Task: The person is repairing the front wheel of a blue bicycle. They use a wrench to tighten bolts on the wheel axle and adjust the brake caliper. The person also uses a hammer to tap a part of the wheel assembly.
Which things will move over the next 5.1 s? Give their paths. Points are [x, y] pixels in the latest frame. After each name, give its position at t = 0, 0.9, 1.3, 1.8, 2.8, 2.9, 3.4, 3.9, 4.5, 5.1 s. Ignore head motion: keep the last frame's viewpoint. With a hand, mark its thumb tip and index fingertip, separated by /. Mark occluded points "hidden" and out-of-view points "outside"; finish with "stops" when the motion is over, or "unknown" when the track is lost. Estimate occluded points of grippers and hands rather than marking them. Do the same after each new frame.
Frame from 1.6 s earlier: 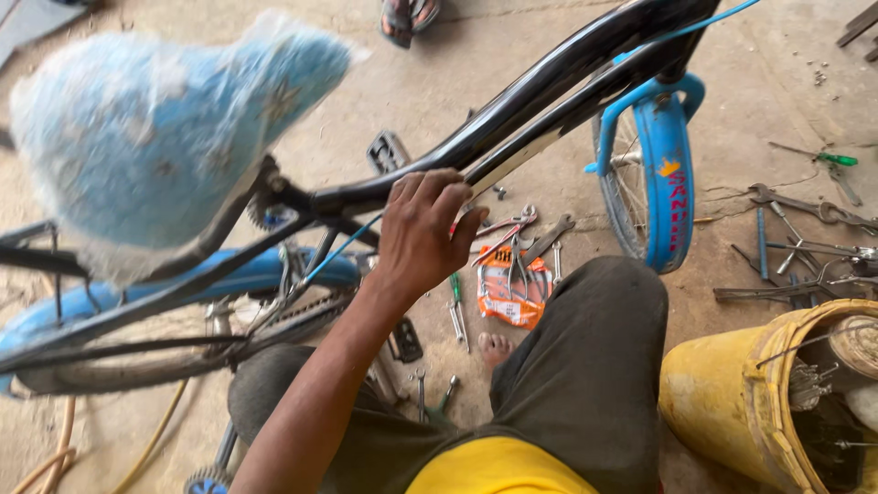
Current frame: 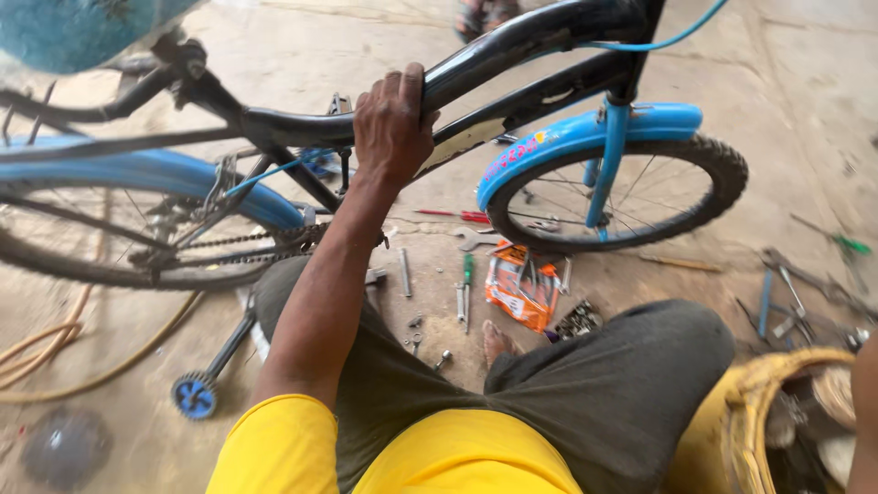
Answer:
blue and black bicycle: [391, 151] [262, 146] [206, 144] [223, 155] [195, 155] [193, 151] [186, 157] [193, 148] [184, 148] [188, 142]
left hand: [434, 116]/[416, 72] [300, 152]/[265, 131] [383, 167]/[345, 123] [389, 182]/[351, 141] [416, 142]/[349, 128] [412, 146]/[351, 126] [382, 155]/[336, 119] [397, 151]/[347, 118] stops

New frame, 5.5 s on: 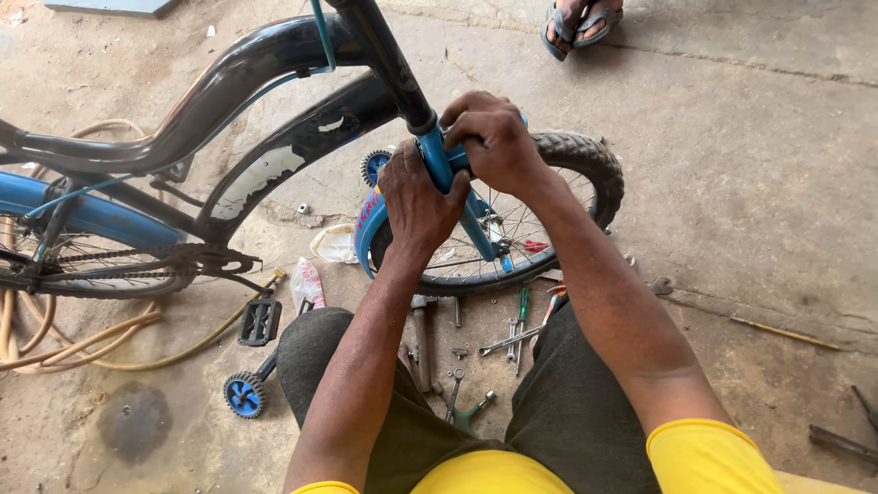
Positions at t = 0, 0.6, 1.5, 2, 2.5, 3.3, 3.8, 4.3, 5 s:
left hand: [463, 176]/[416, 140] [462, 181]/[408, 141] [466, 181]/[410, 141] [469, 180]/[412, 142] [415, 156]/[411, 137] [419, 159]/[408, 146] [413, 159]/[409, 150] [415, 163]/[410, 146] [406, 156]/[405, 153]
right hand: [466, 127]/[450, 125] [458, 135]/[451, 133] [484, 126]/[464, 126] [468, 125]/[466, 122] [467, 124]/[462, 112] [464, 114]/[464, 106] [477, 109]/[476, 101] [476, 121]/[474, 111] [453, 141]/[440, 120]

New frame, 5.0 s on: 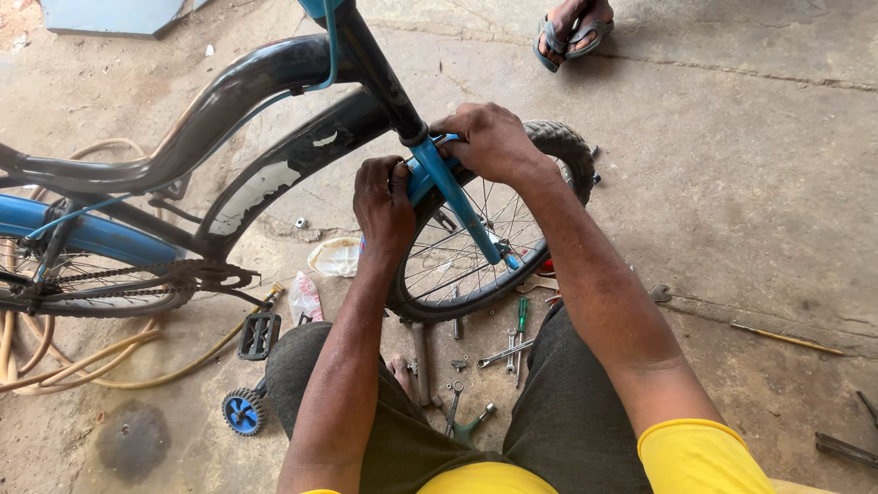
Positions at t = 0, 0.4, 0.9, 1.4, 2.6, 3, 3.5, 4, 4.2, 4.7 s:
blue and black bicycle: [266, 181] [271, 177] [274, 176] [273, 171] [288, 152] stops
black brake caliper: [593, 235] [593, 235] [593, 235] [593, 235] [593, 235] [593, 235] [593, 235] [593, 235] [607, 241] [636, 260]
small rusty washer: hidden [441, 131] [490, 124] [539, 128] [466, 198] hidden hidden hidden hidden hidden
left hand: [400, 166]/[399, 164] [395, 177]/[390, 168] [391, 171]/[394, 179] [409, 170]/[402, 152] [442, 211]/[438, 198] [536, 264]/[530, 250] [537, 288]/[531, 272] [523, 298]/[520, 280] [523, 300]/[518, 277] [537, 292]/[530, 271]
right hand: [447, 151]/[433, 131] [448, 135]/[445, 126] [502, 126]/[495, 128] [549, 128]/[540, 129] [466, 196]/[471, 224] [532, 247]/[529, 262] [558, 282]/[557, 282] [571, 271]/[585, 248] [584, 267]/[587, 253] [655, 252]/[646, 248]

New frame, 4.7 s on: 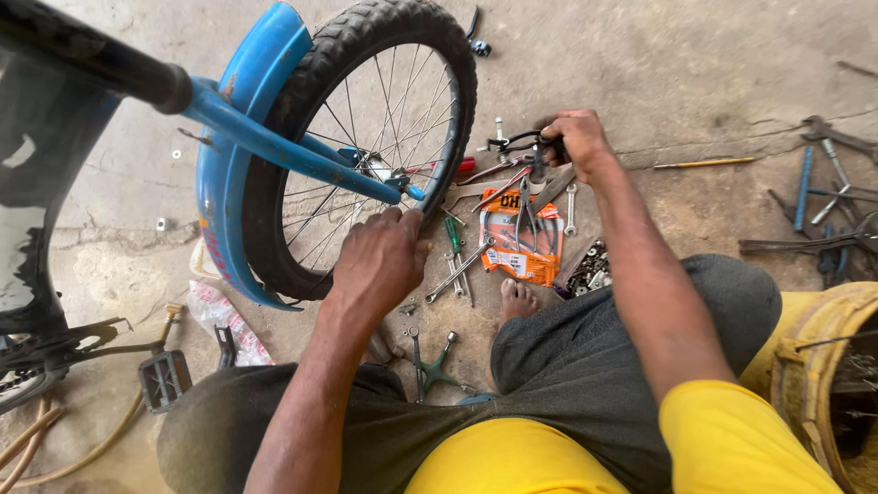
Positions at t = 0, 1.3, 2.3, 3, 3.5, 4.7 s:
black brake caliper: [532, 148] [362, 231] [363, 231] [376, 246] [386, 256] [371, 260]
left hand: [428, 247]/[415, 222] [310, 224]/[346, 227] [343, 234]/[355, 206] [371, 242]/[374, 226] [372, 237]/[387, 244] [365, 239]/[374, 254]
right hand: [550, 129]/[540, 128] [394, 245]/[388, 183] [419, 228]/[397, 192] [405, 222]/[386, 223] [404, 236]/[393, 226] [400, 219]/[389, 228]

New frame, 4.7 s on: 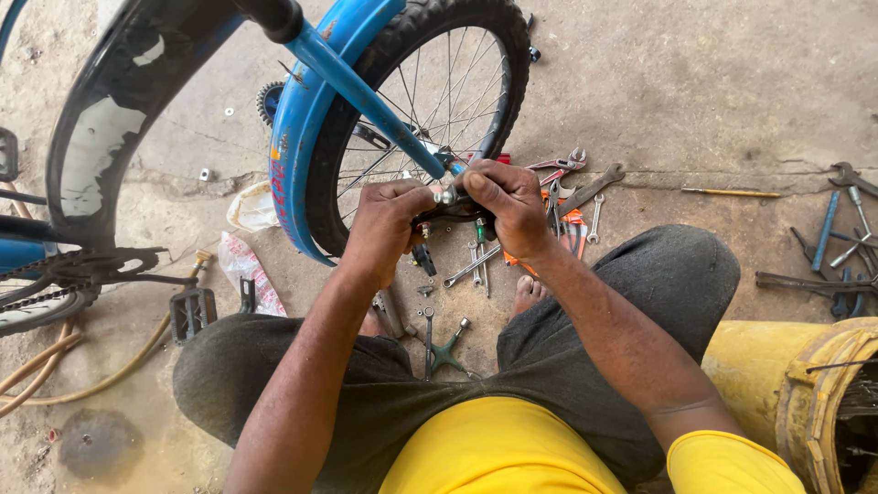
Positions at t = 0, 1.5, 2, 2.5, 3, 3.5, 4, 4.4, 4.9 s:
black brake caliper: [442, 209] [446, 170] [464, 195] [442, 186] [421, 171] [428, 167] [408, 154] [427, 154] [427, 170]
small silver wrench: [476, 265] [476, 265] [476, 265] [476, 265] [484, 233] [490, 204] [496, 177] [493, 116] [425, 172]
long silver socket wrench: [475, 265] [475, 265] [475, 265] [475, 265] [467, 263] [479, 251] [480, 290] stops
left hand: [429, 195]/[436, 210] [424, 185]/[434, 162] [487, 250]/[466, 146] [439, 202]/[456, 156] [383, 199]/[431, 126] [434, 190]/[430, 127] [392, 159]/[424, 117] [409, 157]/[440, 120] [380, 162]/[447, 136]
right hand: [470, 178]/[454, 188] [510, 116]/[480, 144] [520, 121]/[452, 108] [477, 169]/[463, 157] [480, 248]/[479, 242] [442, 256]/[447, 240] [517, 165]/[515, 173] [558, 124]/[564, 108] [494, 174]/[479, 158]

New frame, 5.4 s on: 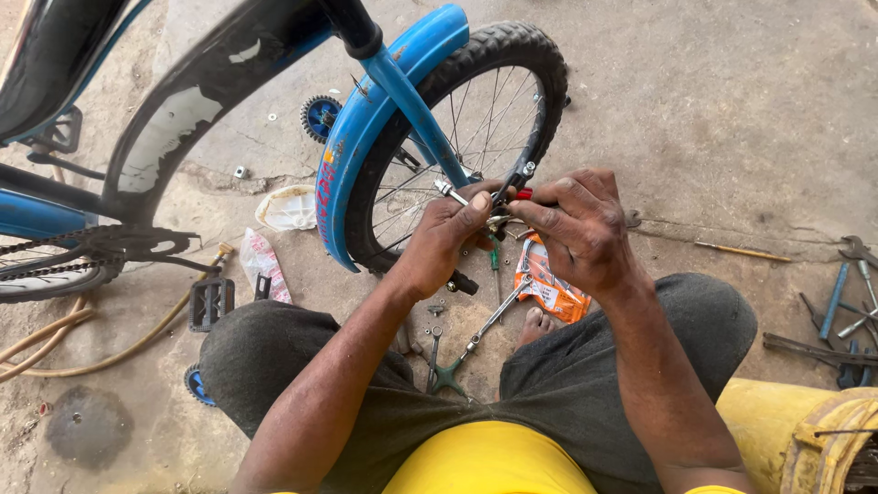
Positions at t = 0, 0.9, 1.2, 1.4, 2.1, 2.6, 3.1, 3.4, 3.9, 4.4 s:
black brake caliper: [491, 213] [479, 204] [491, 204] [493, 203] [489, 219] [497, 213] [490, 211] [491, 214] [479, 208] [468, 191]
small silver wrench: [519, 209] [524, 226] [543, 223] [546, 220] [534, 241] [569, 230] [567, 230] [562, 229] [651, 183] [583, 193]
left hand: [484, 196]/[506, 188] [466, 195]/[483, 166] [478, 214]/[501, 163] [486, 217]/[504, 159] [499, 265]/[495, 154] [470, 219]/[501, 191] [491, 225]/[488, 188] [485, 238]/[490, 189] [465, 213]/[495, 171] [454, 201]/[479, 163]
right hand: [524, 217]/[512, 208] [507, 229]/[495, 235] [510, 225]/[496, 229] [506, 229]/[495, 226] [500, 245]/[480, 247] [525, 231]/[527, 214] [512, 233]/[515, 219] [506, 233]/[503, 228] [549, 188]/[541, 184] [518, 207]/[505, 199]

